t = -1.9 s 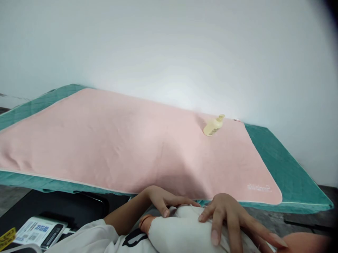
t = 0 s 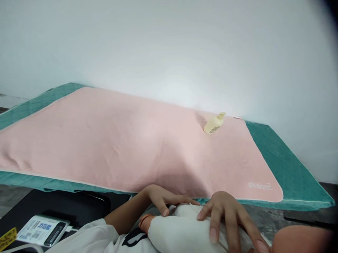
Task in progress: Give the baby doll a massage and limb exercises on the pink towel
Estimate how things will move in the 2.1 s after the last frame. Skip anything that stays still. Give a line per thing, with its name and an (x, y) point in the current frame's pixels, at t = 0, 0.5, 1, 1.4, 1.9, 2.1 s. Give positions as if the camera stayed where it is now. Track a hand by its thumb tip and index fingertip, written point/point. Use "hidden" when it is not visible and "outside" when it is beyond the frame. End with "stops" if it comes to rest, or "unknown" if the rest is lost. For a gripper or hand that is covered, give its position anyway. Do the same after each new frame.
right hand: outside outside outside outside/(255, 251) outside/(250, 248) outside/(252, 243)

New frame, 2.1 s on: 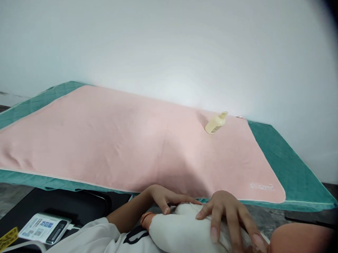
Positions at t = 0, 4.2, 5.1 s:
baby doll in white clothes: (219, 232) (174, 136) (174, 137)
left hand: (167, 218)/(201, 204) (164, 135)/(169, 132) (170, 166)/(163, 142)

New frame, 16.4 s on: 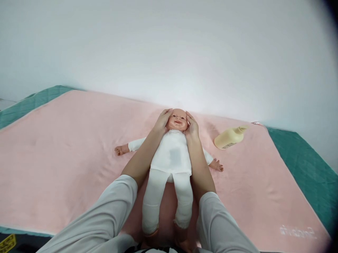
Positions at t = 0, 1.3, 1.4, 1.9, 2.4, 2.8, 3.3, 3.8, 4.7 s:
left hand: (173, 109)/(173, 111) (173, 113)/(173, 110) (173, 114)/(173, 110) (170, 119)/(165, 113) (174, 129)/(167, 112) (176, 128)/(171, 112) (176, 127)/(171, 112) (175, 127)/(170, 113) (170, 120)/(170, 113)
right hand: (186, 116)/(186, 112) (186, 116)/(185, 112) (186, 115)/(185, 112) (185, 120)/(191, 114) (185, 132)/(194, 120) (179, 128)/(188, 116) (178, 128)/(187, 117) (179, 128)/(188, 118) (187, 126)/(187, 117)

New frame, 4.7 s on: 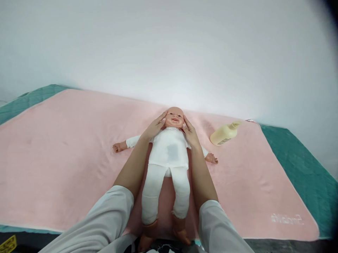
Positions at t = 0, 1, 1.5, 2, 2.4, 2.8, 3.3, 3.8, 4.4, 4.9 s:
left hand: (167, 118)/(167, 111) (172, 123)/(166, 111) (168, 118)/(166, 111) (169, 118)/(166, 111) (172, 123)/(167, 111) (172, 124)/(166, 111) (170, 121)/(166, 111) (167, 117)/(167, 111) (173, 125)/(167, 111) (171, 122)/(166, 111)
right hand: (183, 123)/(183, 115) (177, 124)/(184, 115) (182, 123)/(183, 115) (180, 123)/(183, 115) (175, 126)/(184, 115) (176, 125)/(183, 115) (181, 123)/(183, 114) (183, 122)/(183, 115) (176, 126)/(183, 115) (179, 124)/(184, 115)

